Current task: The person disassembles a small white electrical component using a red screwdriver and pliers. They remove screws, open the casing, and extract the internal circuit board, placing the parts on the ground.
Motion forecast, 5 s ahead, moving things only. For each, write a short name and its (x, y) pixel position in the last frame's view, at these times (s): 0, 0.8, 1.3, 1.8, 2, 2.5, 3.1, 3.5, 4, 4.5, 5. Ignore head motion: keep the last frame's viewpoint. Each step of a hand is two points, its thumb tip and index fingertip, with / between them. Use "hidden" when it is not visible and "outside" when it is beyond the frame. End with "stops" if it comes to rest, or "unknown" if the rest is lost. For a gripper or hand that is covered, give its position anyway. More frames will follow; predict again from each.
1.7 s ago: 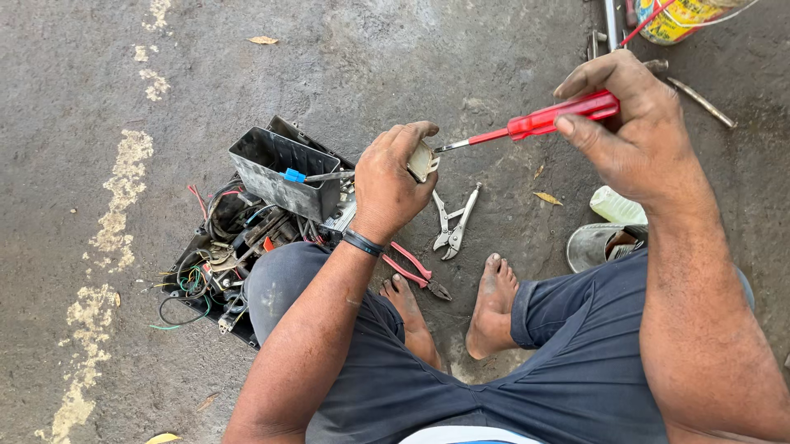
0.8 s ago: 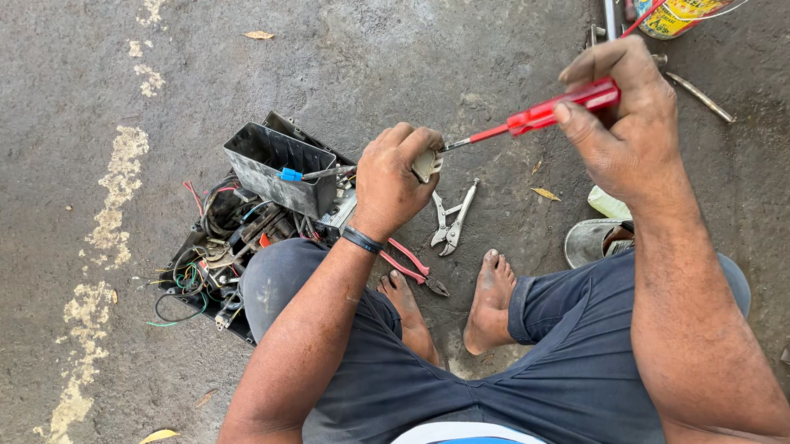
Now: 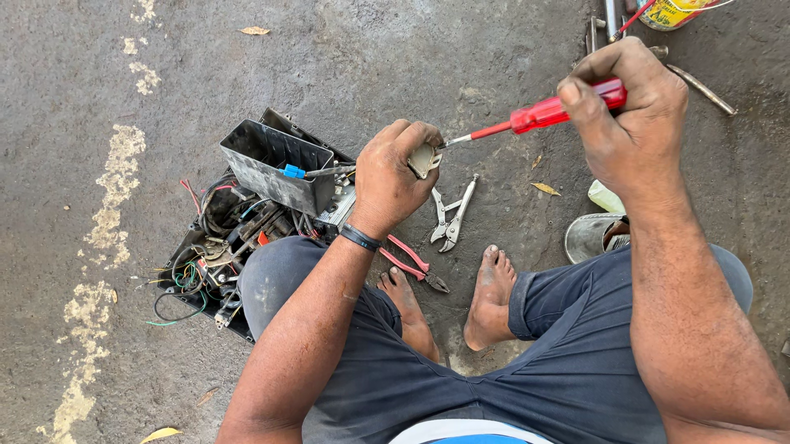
red screwdriver: (531, 118) (567, 104) (495, 147) (449, 160) (446, 147) (478, 150) (507, 150) (516, 131) (504, 156) (464, 191) (434, 188)
white electrical component with blue-plug cable: (417, 164) (417, 161) (425, 192) (348, 137) (367, 155) (402, 196) (387, 179) (398, 181) (405, 191) (374, 158) (366, 136)
small off-white end cap: (423, 159) (416, 155) (429, 151) hidden hidden hidden (469, 111) (477, 116) (467, 231) stops
left hand: (435, 165)/(435, 142) (452, 169)/(443, 149) (451, 171)/(458, 122) (321, 73)/(341, 77) (354, 94)/(380, 87) (435, 146)/(439, 109) (376, 105)/(425, 122) (389, 162)/(442, 154) (398, 177)/(451, 159) (270, 103)/(368, 115) (316, 90)/(343, 88)
right hand: (566, 91)/(584, 79) (600, 57)/(599, 64) (456, 164)/(457, 157) (426, 170)/(431, 161) (420, 160)/(419, 148) (439, 157)/(436, 140) (470, 141)/(479, 125) (482, 131)/(491, 117) (466, 158)/(471, 145) (432, 205)/(421, 170) (393, 192)/(410, 198)

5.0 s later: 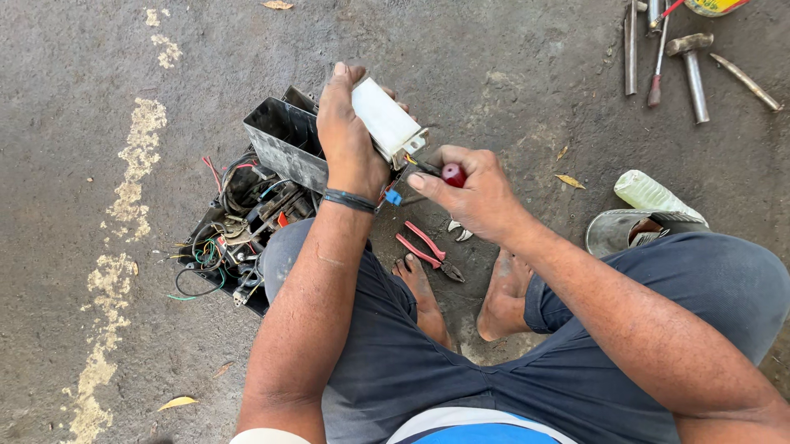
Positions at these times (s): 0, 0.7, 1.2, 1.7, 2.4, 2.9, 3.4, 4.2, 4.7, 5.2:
red screwdriver: (454, 176) (465, 184) (478, 161) (468, 170) (523, 150) (521, 158) (518, 136) (648, 99) (571, 121) (643, 124)
white electrical component with blue-plug cable: (386, 120) (390, 115) (436, 129) (431, 138) (452, 142) (438, 130) (443, 127) (457, 123) (471, 120) (474, 128)
left hand: (337, 70)/(364, 69) (344, 59)/(361, 76) (406, 80)/(408, 93) (399, 80)/(402, 95) (479, 141)/(469, 101) (458, 118)/(451, 84) (455, 119)/(451, 80) (464, 126)/(455, 93) (474, 137)/(465, 108) (480, 135)/(472, 104)
right hand: (412, 179)/(429, 186) (427, 182)/(442, 162) (435, 172)/(461, 138) (439, 174)/(449, 153) (487, 142)/(497, 112) (500, 142)/(507, 159) (502, 148)/(506, 146) (599, 141)/(573, 88) (580, 116)/(587, 102) (571, 132)/(581, 117)

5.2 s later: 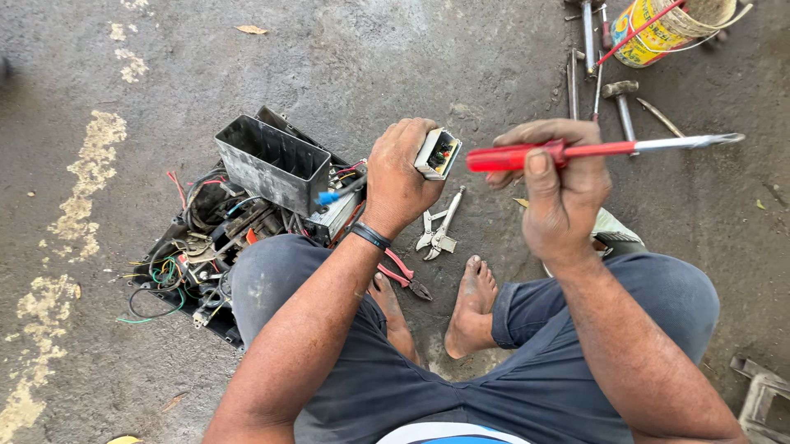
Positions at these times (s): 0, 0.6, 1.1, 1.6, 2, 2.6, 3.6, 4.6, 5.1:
red screwdriver: (574, 152) (649, 168) (569, 178) (581, 140) (599, 115) (452, 156) (459, 165) (463, 161) (465, 157)
white electrical component with blue-plug cable: (436, 154) (442, 158) (442, 160) (438, 158) (417, 140) (390, 142) (398, 151) (407, 151) (406, 147)
left hand: (442, 161)/(434, 133) (445, 165)/(440, 141) (451, 171)/(445, 146) (447, 171)/(443, 141) (445, 157)/(428, 123) (356, 94)/(388, 115) (399, 113)/(401, 130) (388, 108)/(393, 143) (378, 110)/(399, 147)
right hand: (518, 157)/(526, 145) (567, 155)/(593, 133) (503, 164)/(524, 142) (522, 140)/(543, 122) (527, 130)/(543, 128) (414, 196)/(438, 155) (436, 157)/(435, 160) (440, 172)/(438, 145) (437, 168)/(437, 141)

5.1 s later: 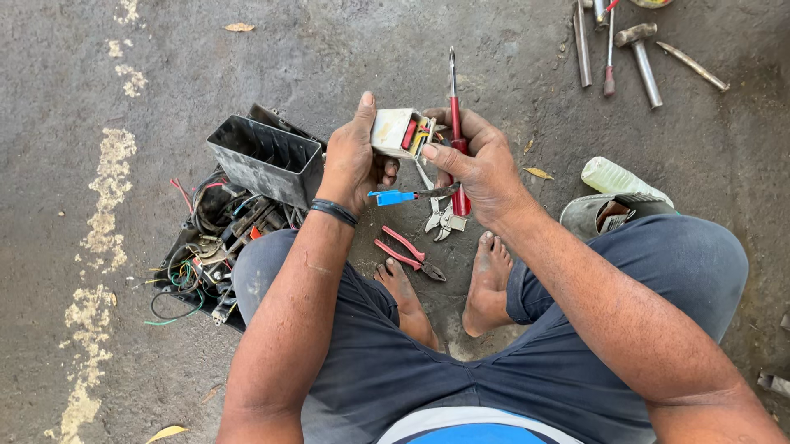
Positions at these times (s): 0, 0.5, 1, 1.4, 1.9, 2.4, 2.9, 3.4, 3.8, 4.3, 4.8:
red screwdriver: (457, 136) (452, 138) (441, 151) (479, 141) (489, 138) (480, 158) (471, 164) (478, 170) (466, 181) (473, 180) (463, 188)
white electrical component with blue-plug cable: (396, 132) (384, 110) (302, 106) (347, 112) (352, 124) (364, 146) (375, 155) (377, 159) (361, 155) (371, 164) (368, 161)
left hand: (364, 96)/(392, 131) (351, 106)/(381, 97) (256, 95)/(302, 82) (295, 89)/(348, 81) (298, 91)/(365, 87) (330, 119)/(384, 119) (360, 130)/(399, 125) (380, 137)/(402, 128) (368, 136)/(388, 132) (387, 141)/(399, 142) (384, 143)/(396, 133)
right hand: (427, 151)/(427, 122) (429, 135)/(421, 117) (429, 134)/(420, 136) (464, 132)/(454, 126) (463, 140)/(461, 124) (475, 175)/(457, 140) (469, 183)/(449, 155) (475, 186)/(457, 156) (468, 194)/(442, 164) (470, 195)/(465, 165) (462, 208)/(450, 175)

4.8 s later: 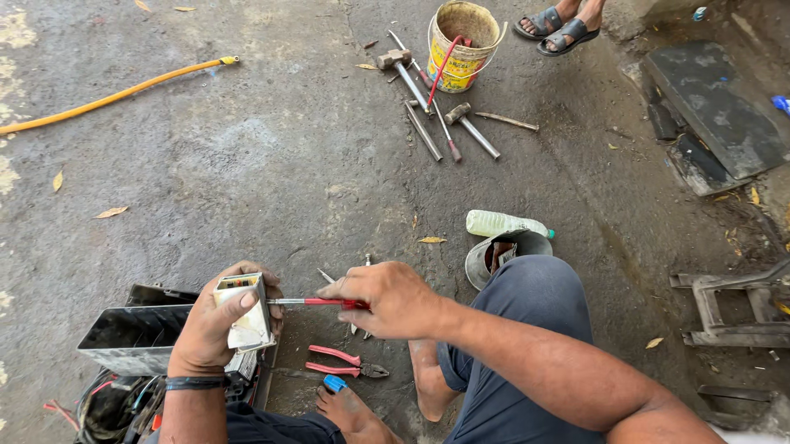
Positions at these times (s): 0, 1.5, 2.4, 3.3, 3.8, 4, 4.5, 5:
red screwdriver: (339, 302) (332, 288) (333, 296) (336, 300) (337, 311) (331, 301) stops
left hand: (253, 293)/(267, 277) (230, 292)/(246, 277) (244, 290)/(252, 280) (253, 291)/(259, 282) (252, 295)/(258, 260) (254, 293)/(258, 262) (263, 297)/(265, 271) (256, 295)/(260, 269)
right hand: (346, 320)/(323, 297) (359, 295)/(335, 280) (343, 310)/(320, 292) (343, 321)/(322, 297) (340, 328)/(320, 304) (342, 323)/(321, 299) (351, 323)/(318, 300) (345, 324)/(311, 306)

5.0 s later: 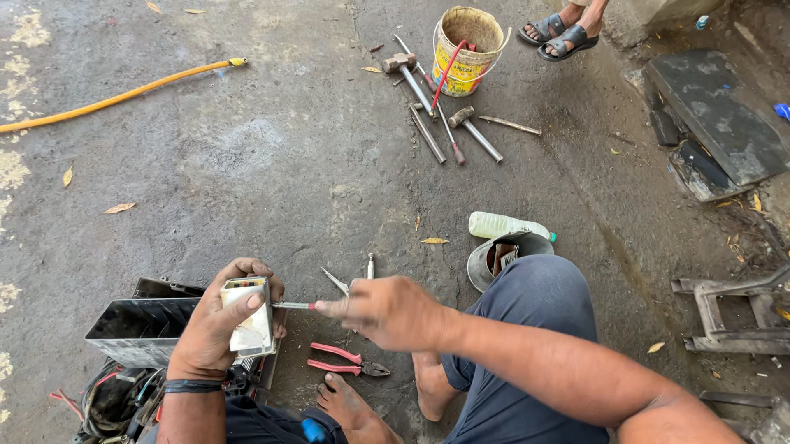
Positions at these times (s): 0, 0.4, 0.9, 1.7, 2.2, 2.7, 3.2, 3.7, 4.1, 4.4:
red screwdriver: (336, 307) (340, 322) (341, 317) (336, 294) (341, 267) (342, 263) (342, 258) (343, 257) (345, 255) (349, 254)
white electrical component with blue-plug cable: (248, 316) (241, 314) (243, 315) (243, 309) (241, 302) (246, 304) (248, 303) (252, 305) (256, 304) (263, 303)
left hand: (259, 296)/(263, 271) (253, 299)/(259, 271) (253, 298)/(257, 270) (251, 282)/(253, 260) (223, 275)/(243, 258) (229, 275)/(250, 259) (234, 277)/(254, 258) (238, 276)/(258, 257) (233, 274)/(262, 259) (242, 272)/(271, 259)
right hand: (345, 327)/(312, 308) (342, 330)/(327, 311) (343, 326)/(328, 313) (349, 295)/(334, 280) (371, 254)/(362, 250) (372, 249)/(367, 240) (371, 247)/(367, 234) (377, 241)/(367, 226) (380, 239)/(371, 227) (382, 235)/(377, 224)

